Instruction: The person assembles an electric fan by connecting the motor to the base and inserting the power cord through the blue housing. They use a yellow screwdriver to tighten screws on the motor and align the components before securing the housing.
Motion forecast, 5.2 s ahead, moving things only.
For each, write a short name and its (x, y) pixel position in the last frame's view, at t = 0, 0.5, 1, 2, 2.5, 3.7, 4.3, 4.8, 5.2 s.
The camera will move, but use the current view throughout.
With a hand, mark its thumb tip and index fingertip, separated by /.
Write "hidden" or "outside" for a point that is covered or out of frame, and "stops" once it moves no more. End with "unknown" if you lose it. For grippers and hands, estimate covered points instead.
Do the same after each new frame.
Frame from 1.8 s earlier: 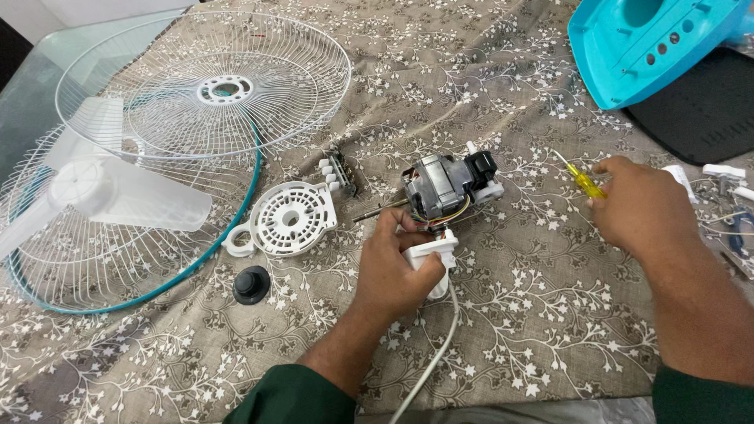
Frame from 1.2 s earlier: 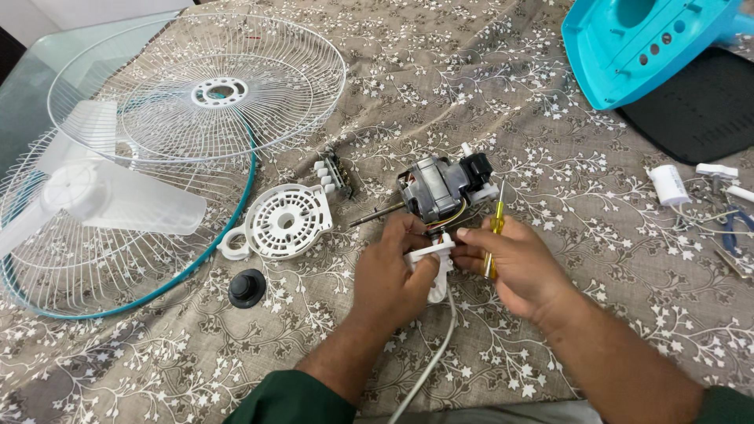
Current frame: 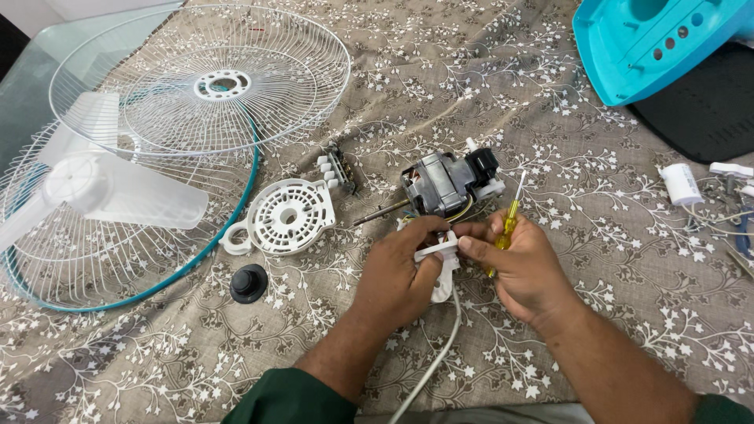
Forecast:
yellow screwdriver: (508, 226) (505, 227) (503, 215) (501, 212) (502, 213) (505, 212) (509, 221) (499, 233) (483, 231)
left hand: (433, 257)/(443, 227) (432, 255)/(437, 229) (427, 261)/(438, 217) (432, 256)/(444, 223) (433, 258)/(442, 229) (434, 260)/(434, 237) (433, 250)/(416, 243) (461, 278)/(441, 245) (473, 282)/(447, 234)
right hand: (469, 240)/(495, 232) (468, 236)/(494, 226) (468, 214)/(477, 217) (466, 216)/(483, 217) (467, 217)/(484, 217) (468, 218)/(485, 218) (477, 221)/(485, 226) (509, 204)/(489, 218) (489, 214)/(479, 221)

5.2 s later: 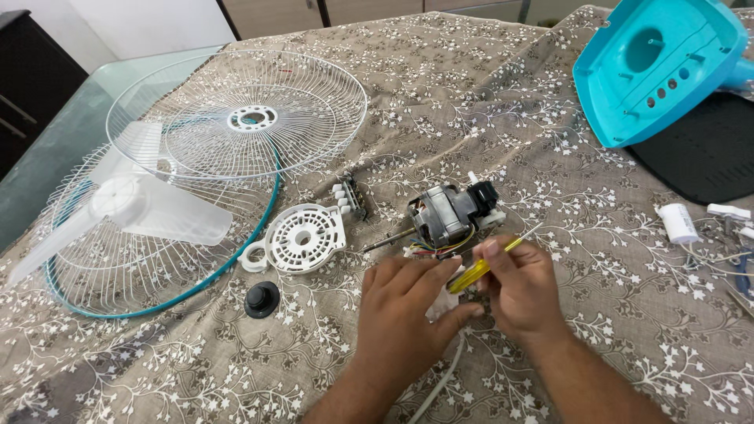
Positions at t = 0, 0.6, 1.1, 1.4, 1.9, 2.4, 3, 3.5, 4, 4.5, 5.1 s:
yellow screwdriver: (489, 263) (396, 234) (413, 246) (423, 252) (426, 256) (413, 240) (417, 254) (537, 202) (516, 216) (506, 212) (492, 213)
left hand: (478, 309)/(454, 263) (436, 267)/(409, 267) (447, 304)/(426, 276) (451, 313)/(429, 284) (452, 312)/(428, 283) (405, 256)/(408, 266) (416, 262)/(399, 261) (444, 278)/(425, 273) (436, 299)/(448, 265) (436, 300)/(450, 266) (436, 299)/(453, 268)
right hand: (494, 246)/(485, 252) (482, 261)/(475, 251) (479, 281)/(466, 257) (476, 303)/(462, 265) (467, 290)/(463, 262) (462, 285)/(460, 255) (464, 277)/(485, 235) (520, 218)/(508, 210) (500, 228)/(526, 188) (484, 227)/(530, 172) (472, 226)/(514, 169)

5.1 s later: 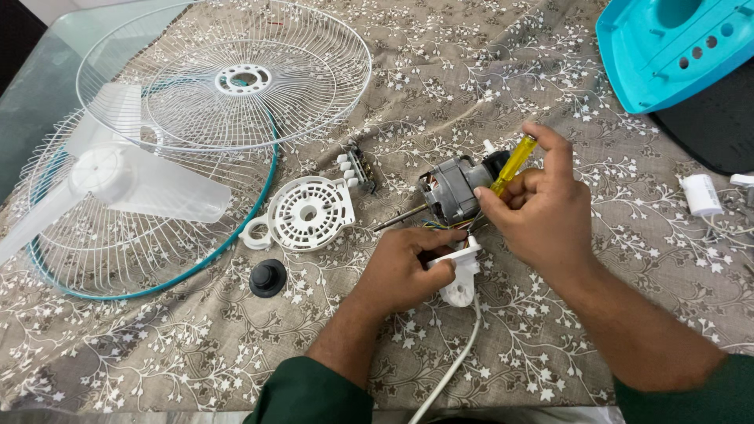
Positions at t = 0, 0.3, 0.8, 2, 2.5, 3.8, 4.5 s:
right hand: (484, 190)/(532, 127) (487, 170)/(517, 123) (473, 166)/(504, 129) (483, 169)/(501, 124) (485, 165)/(505, 120) (478, 174)/(502, 113) (481, 180)/(496, 115)

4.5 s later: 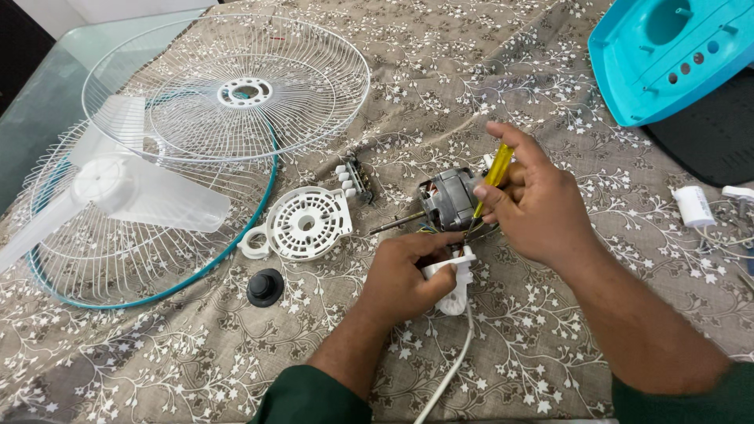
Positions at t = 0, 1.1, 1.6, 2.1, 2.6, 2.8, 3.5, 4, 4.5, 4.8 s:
yellow screwdriver: (490, 183) (477, 188) (477, 189) (468, 191) (482, 185) (488, 180) (496, 192) (475, 189) (484, 192) (481, 191)
right hand: (477, 190)/(491, 127) (455, 196)/(473, 140) (459, 191)/(463, 135) (450, 193)/(466, 150) (461, 184)/(483, 142) (464, 180)/(494, 139) (460, 195)/(510, 155) (462, 191)/(474, 147) (455, 199)/(485, 147) (472, 188)/(477, 150)

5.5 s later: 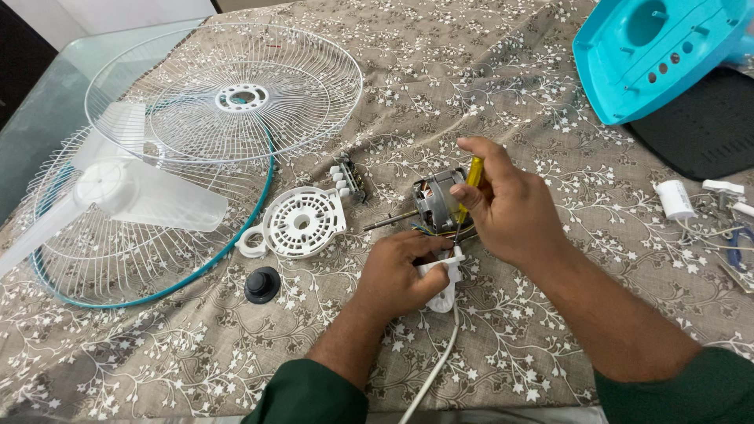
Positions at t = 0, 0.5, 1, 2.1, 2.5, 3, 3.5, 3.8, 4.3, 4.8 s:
yellow screwdriver: (469, 188) (470, 191) (485, 188) (490, 187) (488, 185) (487, 186) (474, 191) (479, 195) stops
right hand: (447, 190)/(465, 145) (444, 192)/(461, 151) (458, 183)/(490, 141) (456, 182)/(496, 152) (455, 179)/(494, 149) (455, 181)/(495, 152) (465, 193)/(474, 152) (475, 195)/(483, 147) stops

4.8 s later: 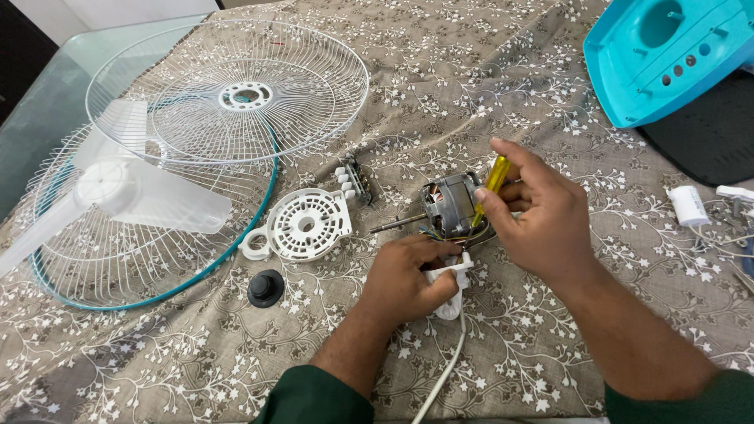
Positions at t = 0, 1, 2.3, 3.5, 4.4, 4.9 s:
yellow screwdriver: (489, 190) (477, 195) (520, 222) (525, 216) (545, 178) (494, 222)
grey metal fan motor: (455, 205) (455, 205) (432, 196) (424, 225) (376, 243) (410, 254)
white plastic neck bracket with power cord: (450, 286) (448, 286) (410, 285) (476, 289) (436, 207) (446, 198)
left hand: (449, 279)/(455, 250) (448, 277)/(455, 251) (440, 218)/(407, 173) (414, 204)/(405, 211) (379, 242)/(360, 238) (424, 256)/(385, 261)
right hand: (481, 192)/(494, 143) (461, 205)/(479, 151) (521, 207)/(535, 182) (532, 197)/(543, 177) (572, 179)/(569, 190) (488, 226)/(479, 218)

